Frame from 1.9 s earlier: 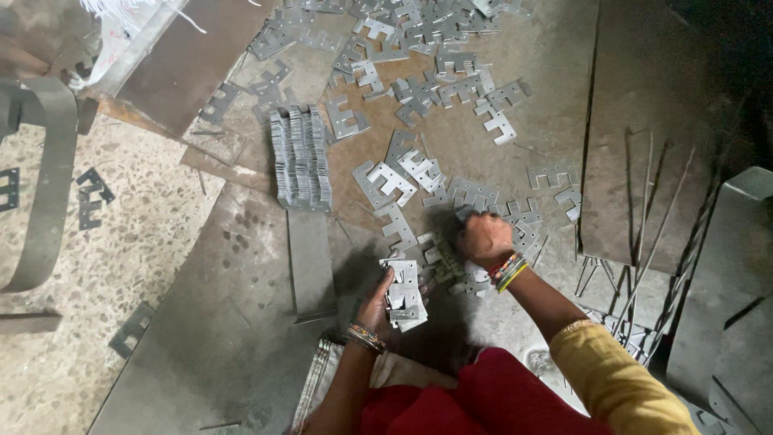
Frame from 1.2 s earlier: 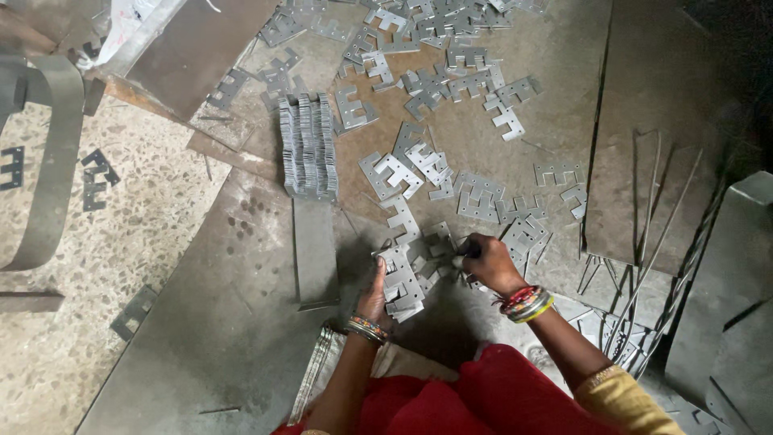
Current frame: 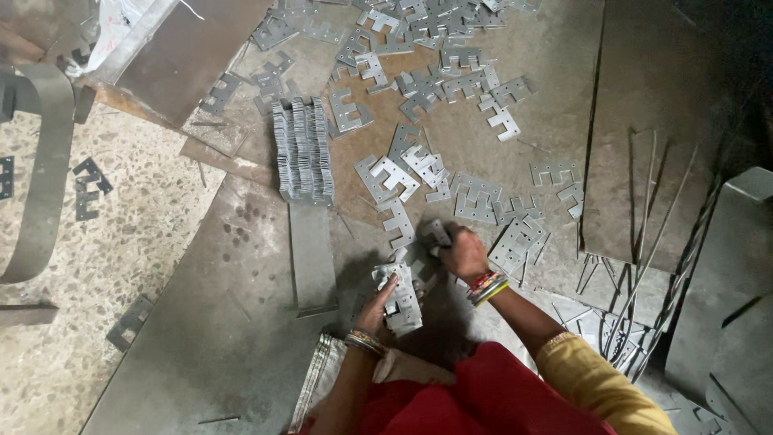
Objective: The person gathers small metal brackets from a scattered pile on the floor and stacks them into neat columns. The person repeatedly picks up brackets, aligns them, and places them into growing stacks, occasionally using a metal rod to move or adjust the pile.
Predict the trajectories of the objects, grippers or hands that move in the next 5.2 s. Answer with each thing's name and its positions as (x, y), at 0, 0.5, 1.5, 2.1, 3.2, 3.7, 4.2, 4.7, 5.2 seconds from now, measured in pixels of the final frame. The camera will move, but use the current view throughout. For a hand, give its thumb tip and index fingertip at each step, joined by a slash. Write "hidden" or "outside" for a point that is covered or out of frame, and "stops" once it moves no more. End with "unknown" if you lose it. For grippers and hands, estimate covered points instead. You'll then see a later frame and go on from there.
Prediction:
handheld stack of E-shaped metal brackets: (400, 297) (408, 292) (397, 295) (401, 292) (426, 284) (439, 287) (442, 292) stops
left hand: (394, 277)/(406, 276) (409, 278)/(419, 277) (355, 261)/(406, 268) (391, 275)/(411, 275) (394, 252)/(431, 252) (421, 255)/(448, 267) (427, 263)/(455, 274) (449, 277)/(459, 283) (427, 262)/(448, 275)
right hand: (433, 251)/(445, 227) (466, 281)/(472, 264) (452, 279)/(433, 256) (462, 296)/(463, 269) (531, 241)/(514, 228) (528, 260)/(517, 244) (547, 267)/(528, 246) (540, 270)/(524, 260) (508, 288)/(512, 278)

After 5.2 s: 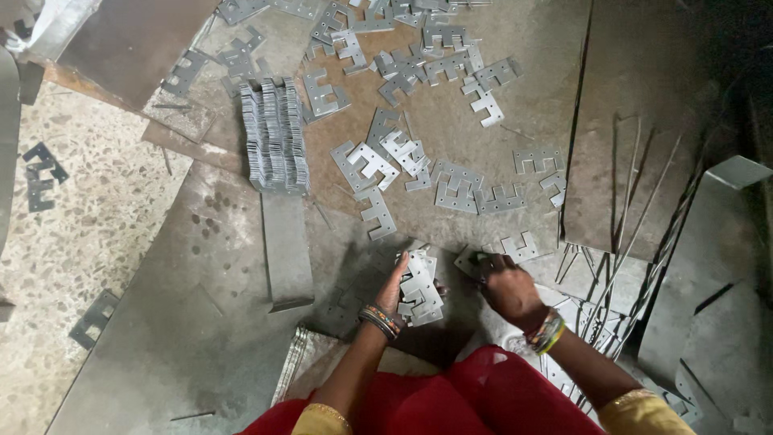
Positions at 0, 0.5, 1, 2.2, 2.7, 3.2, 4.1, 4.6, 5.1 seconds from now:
handheld stack of E-shaped metal brackets: (420, 288) (409, 285) (414, 293) (410, 291) (414, 296) (420, 298) (389, 275) (373, 268) (368, 278)
left hand: (406, 254)/(427, 266) (388, 255)/(418, 268) (392, 260)/(421, 270) (395, 259)/(424, 275) (405, 268)/(425, 280) (414, 278)/(428, 278) (367, 253)/(390, 252) (352, 257)/(369, 252) (351, 266)/(365, 261)
right hand: (488, 278)/(493, 268) (546, 273)/(541, 253) (513, 263)/(505, 238) (533, 268)/(522, 235) (511, 257)/(509, 242) (501, 215)/(490, 184) (440, 241)/(424, 219) (375, 176)/(377, 138) (434, 225)/(442, 197)

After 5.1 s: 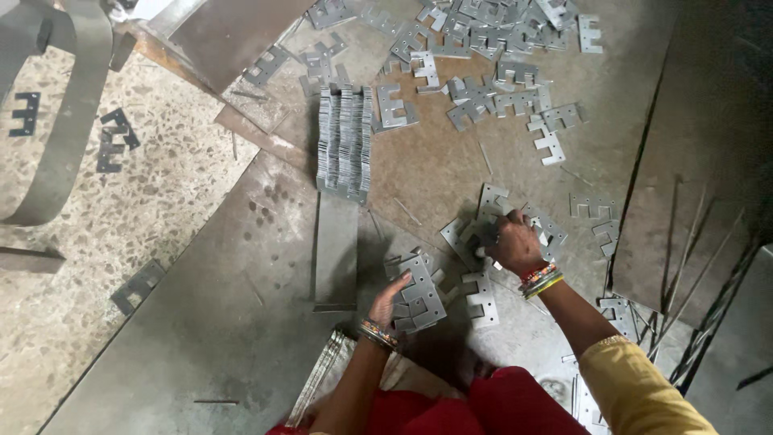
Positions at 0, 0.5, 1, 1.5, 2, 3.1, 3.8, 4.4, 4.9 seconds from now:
handheld stack of E-shaped metal brackets: (415, 291) (408, 299) (411, 308) (392, 315) (379, 312) (380, 313) (390, 315) (397, 311) (393, 309)
left hand: (402, 276)/(415, 274) (384, 273)/(405, 274) (393, 285)/(410, 289) (364, 290)/(390, 290) (370, 298)/(389, 299) (356, 292)/(388, 298) (382, 296)/(402, 302) (377, 284)/(402, 289) (387, 294)/(408, 299)
right hand: (488, 251)/(499, 226) (489, 254)/(500, 232) (462, 278)/(463, 256) (428, 263)/(444, 233) (422, 258)/(448, 222) (436, 307)/(432, 290) (471, 277)/(473, 258) (465, 306)/(467, 279) (470, 309)/(483, 286)

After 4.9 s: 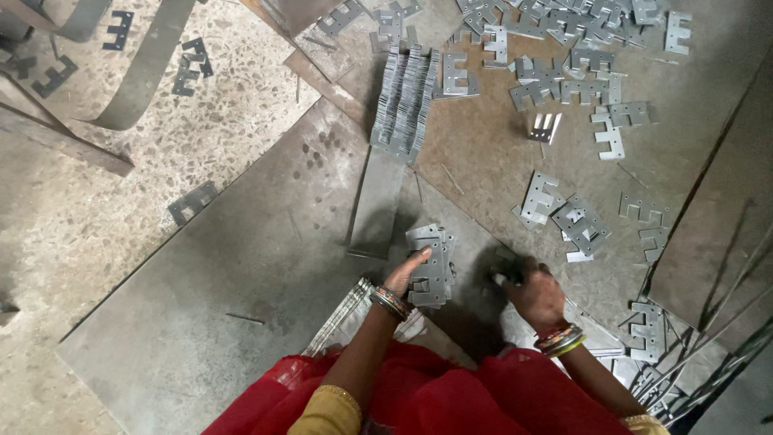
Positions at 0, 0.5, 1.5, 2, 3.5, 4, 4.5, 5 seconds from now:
handheld stack of E-shaped metal brackets: (430, 266) (425, 264) (434, 248) (457, 269) (497, 274) (496, 261) (497, 271) (445, 228)
left hand: (427, 249)/(445, 260) (421, 251)/(440, 259) (433, 237)/(448, 239) (455, 258)/(469, 264) (467, 236)/(482, 231) (462, 227)/(477, 222) (470, 283)/(479, 242) (415, 244)/(422, 208)
right hand: (503, 283)/(520, 263) (494, 287)/(498, 269) (525, 328)/(531, 303) (531, 310)/(530, 294) (498, 296)/(523, 251) (491, 291)/(526, 249) (510, 297)/(525, 261) (458, 255)/(472, 222)

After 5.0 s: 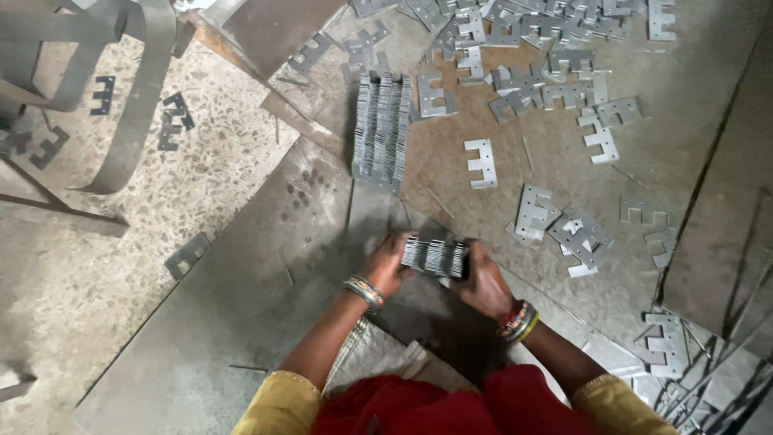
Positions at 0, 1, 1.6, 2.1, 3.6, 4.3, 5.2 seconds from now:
handheld stack of E-shaped metal brackets: (435, 256) (373, 196) (382, 191) stops
thin bent metal rod: (732, 308) hidden (739, 320) (627, 173) (587, 51) outside (463, 73)
pile of loose E-shaped metal brackets: (531, 48) (531, 48) (531, 48) (531, 48) outside (512, 41) (494, 51)
left hand: (409, 273)/(412, 236) (375, 218)/(344, 170) (472, 247)/(463, 212) (480, 242)/(462, 201) (487, 232)/(467, 196) stops
right hand: (452, 282)/(463, 247) (396, 220)/(417, 176) (656, 375)/(686, 383) (601, 242)/(620, 234) (582, 144)/(592, 120) (518, 47)/(531, 30) (525, 117)/(520, 100)

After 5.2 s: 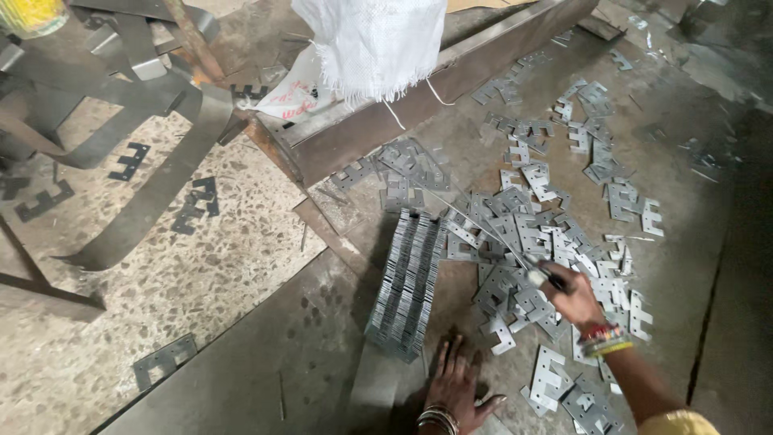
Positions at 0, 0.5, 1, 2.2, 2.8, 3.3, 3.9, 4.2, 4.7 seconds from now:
thin bent metal rod: (495, 238) (541, 263) (624, 320) (649, 176) (629, 250) (681, 261) (585, 378) (549, 296) outside
pile of loose E-shaped metal brackets: (550, 248) (555, 263) (588, 290) (588, 297) (588, 284) (580, 285) (581, 310) (588, 297) (607, 346)
left hand: (500, 399)/(474, 348) (503, 400)/(475, 349) (510, 398)/(482, 345) (512, 394)/(484, 340) (511, 391)/(484, 338) (505, 391)/(478, 341) (506, 391)/(485, 337) (503, 388)/(483, 337) outside/(479, 375)
right hand: (543, 285)/(537, 266) (610, 315)/(609, 309) (656, 378)/(664, 368) (637, 227)/(645, 219) (646, 319)/(643, 299) (654, 313)/(667, 306) outside (572, 369)/(579, 344) outside

